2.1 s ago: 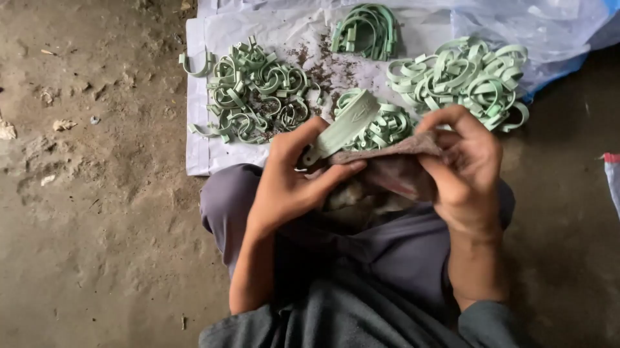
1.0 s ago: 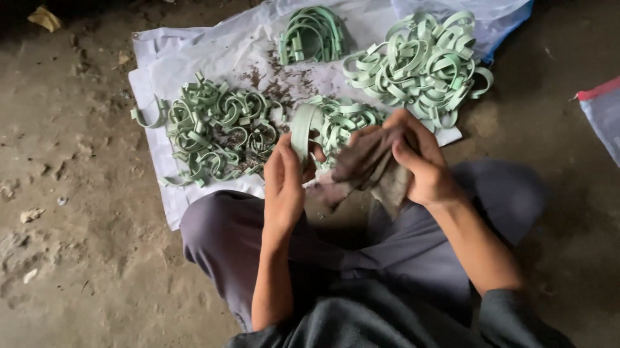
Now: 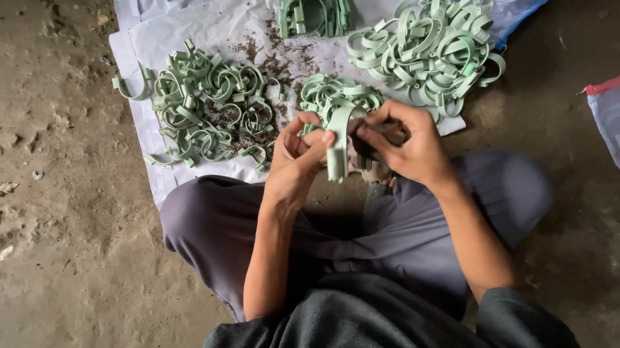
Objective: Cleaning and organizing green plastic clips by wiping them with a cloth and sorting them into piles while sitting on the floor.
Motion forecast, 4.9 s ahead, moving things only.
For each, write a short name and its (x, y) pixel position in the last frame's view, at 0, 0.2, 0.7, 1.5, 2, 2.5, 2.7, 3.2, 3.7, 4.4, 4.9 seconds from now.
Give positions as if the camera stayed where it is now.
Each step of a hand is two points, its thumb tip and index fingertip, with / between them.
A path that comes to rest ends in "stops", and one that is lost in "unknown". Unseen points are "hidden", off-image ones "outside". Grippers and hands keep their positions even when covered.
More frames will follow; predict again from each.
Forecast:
large green U-shaped plastic clip: (340, 130) (390, 106) (387, 104) (371, 104) (362, 108) (362, 117) (360, 117) (363, 116) (358, 133) (357, 135) (355, 138)
left hand: (331, 136)/(326, 125) (349, 144)/(338, 124) (371, 158)/(360, 138) (356, 145)/(354, 134) (342, 142)/(345, 139) (349, 151)/(347, 146) (344, 152)/(347, 148) (338, 143)/(356, 149) (354, 158)/(365, 171) (343, 166)/(354, 168) (344, 167)/(359, 174)
right hand: (355, 134)/(361, 128) (361, 108)/(374, 112) (370, 117)/(376, 111) (357, 122)/(352, 120) (348, 134)/(342, 128) (367, 120)/(351, 112) (369, 109)/(368, 106) (356, 123)/(351, 118) (363, 137)/(352, 126) (362, 163)/(353, 119) (360, 160)/(348, 131)

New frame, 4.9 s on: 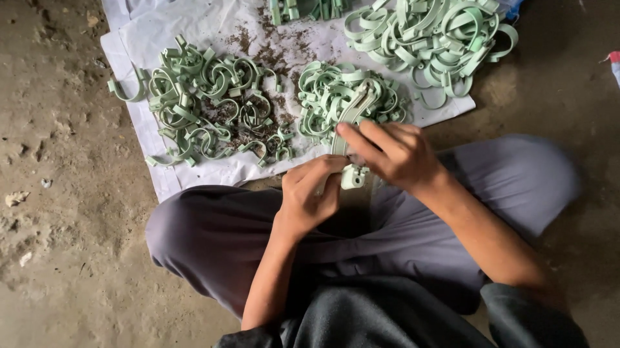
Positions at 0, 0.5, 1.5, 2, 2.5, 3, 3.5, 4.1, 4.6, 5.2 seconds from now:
large green U-shaped plastic clip: (347, 133) (352, 126) (354, 131) (350, 145) (350, 142) (352, 143) (353, 138) (352, 142) (359, 140) (353, 148)
brownish cloth rag: (364, 158) (379, 153) (382, 154) (374, 151) (369, 147) (381, 139) (376, 135) (379, 137) (382, 140) (418, 122)
left hand: (338, 165)/(353, 173) (343, 166)/(355, 171) (353, 167)/(363, 165) (365, 183)/(365, 181) (359, 172)/(373, 183) (363, 174)/(379, 180) (368, 177)/(383, 174) (357, 152)/(356, 143) (356, 152)/(358, 121) (357, 147)/(366, 133)
right hand: (353, 157)/(339, 126) (367, 139)/(334, 132) (379, 129)/(365, 115) (359, 140)/(357, 119) (350, 172)/(362, 113) (363, 114)/(374, 118) (356, 120)/(357, 124) (354, 122)/(366, 118) (359, 117)/(369, 117) (423, 87)/(433, 89)

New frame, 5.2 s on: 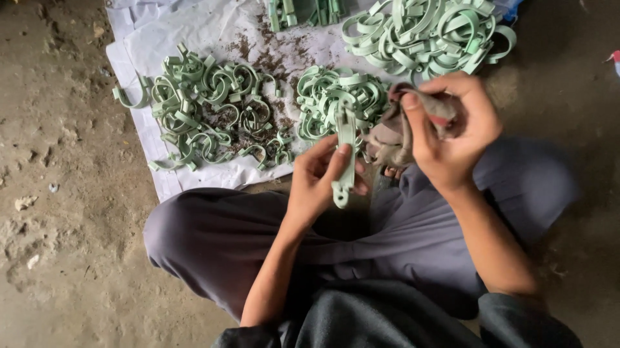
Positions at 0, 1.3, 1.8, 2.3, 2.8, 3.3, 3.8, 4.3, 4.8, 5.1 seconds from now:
large green U-shaped plastic clip: (345, 150) (355, 166) (352, 166) (360, 178) (378, 185) (344, 174) (368, 137) (360, 115) (377, 119) (356, 105)
brownish cloth rag: (405, 124) (372, 144) (374, 146) (377, 159) (394, 151) (374, 151) (398, 150) (415, 143) (383, 151) (397, 130)
left hand: (348, 149)/(358, 135) (342, 157)/(338, 176) (345, 163)/(346, 147) (344, 159)/(347, 156) (363, 169)/(363, 170) (345, 158)/(350, 178) (330, 179)/(342, 166) (353, 171)/(352, 152) (353, 169)/(337, 142) (346, 174)/(322, 146)
right hand: (408, 88)/(419, 91) (374, 119)/(373, 117) (360, 128)/(368, 126) (347, 137)/(359, 147) (375, 124)/(380, 137) (369, 133)/(354, 125) (412, 122)/(407, 107) (394, 138)/(424, 122) (351, 139)/(358, 136) (452, 60)/(451, 47)

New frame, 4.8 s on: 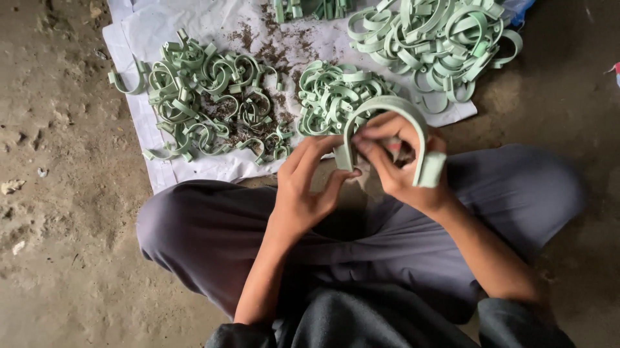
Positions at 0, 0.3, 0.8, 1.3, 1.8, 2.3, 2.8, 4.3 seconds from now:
large green U-shaped plastic clip: (386, 118) (366, 102) (360, 137) (361, 161) (349, 156) (318, 102) (349, 114) (374, 171)
brownish cloth rag: (389, 151) (404, 130) (395, 136) (399, 147) (396, 139) (375, 179) (370, 159) (405, 180)
left hand: (357, 168)/(342, 139) (351, 173)/(328, 143) (367, 194)/(338, 149) (373, 164)/(374, 150) (334, 145)/(345, 145) (294, 132)/(289, 138) (303, 178)/(330, 160) (360, 172)/(351, 143)
right hand: (357, 137)/(364, 134) (468, 60)/(467, 46) (369, 120)/(375, 113) (376, 126)/(374, 119) (405, 124)/(389, 98) (362, 152)/(371, 146) (384, 126)/(395, 125) (380, 165)/(405, 176)

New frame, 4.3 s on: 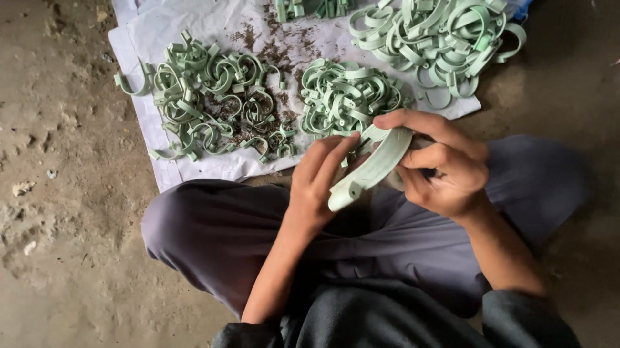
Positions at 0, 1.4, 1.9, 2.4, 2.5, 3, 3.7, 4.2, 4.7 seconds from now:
large green U-shaped plastic clip: (376, 162) (341, 112) (343, 111) (350, 116) (350, 121) (320, 142) (338, 140) (347, 134) (333, 127)
brownish cloth rag: (407, 169) (369, 156) (373, 153) (383, 152) (398, 146) (365, 169) (378, 161) (381, 150) (371, 148)
left hand: (363, 165)/(353, 136) (349, 161)/(346, 150) (347, 162)/(349, 150) (350, 167)/(355, 156) (349, 174)/(351, 161) (324, 161)/(290, 115) (324, 157)/(349, 160) (338, 157)/(349, 165) (328, 150)/(340, 159)
right hand: (382, 155)/(407, 166) (353, 132)/(367, 152) (356, 132)/(369, 149) (363, 130)/(374, 143) (384, 102)/(394, 118) (340, 165)/(346, 161) (355, 147)/(357, 133) (368, 131)/(377, 137) (352, 137)/(356, 132)

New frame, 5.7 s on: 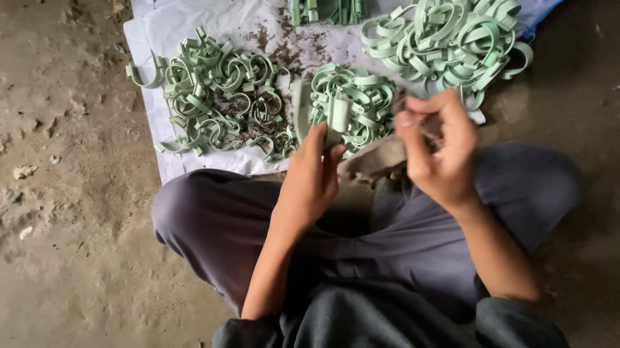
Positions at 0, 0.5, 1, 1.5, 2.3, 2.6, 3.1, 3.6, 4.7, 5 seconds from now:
large green U-shaped plastic clip: (318, 116) (314, 132) (319, 123) (338, 127) (337, 149) (344, 154) (345, 169) (327, 166) (323, 152) (318, 148)
brownish cloth rag: (392, 147) (375, 146) (379, 140) (375, 148) (385, 159) (389, 163) (416, 154) (401, 151) (376, 157) (391, 146)
left hand: (339, 148)/(334, 132) (346, 144)/(346, 135) (331, 142)/(342, 137) (340, 153)/(347, 153) (297, 158)/(297, 183) (288, 153)/(305, 135) (377, 197)/(362, 147) (329, 144)/(335, 138) (361, 151)/(346, 123) (349, 164)/(342, 121)
right hand: (403, 114)/(405, 112) (370, 120)/(370, 117) (389, 122)/(386, 122) (382, 135)/(378, 132) (372, 139)/(366, 104) (386, 138)/(381, 122) (384, 143)/(381, 149) (406, 155)/(418, 131) (363, 124)/(359, 124) (385, 116)/(379, 100)

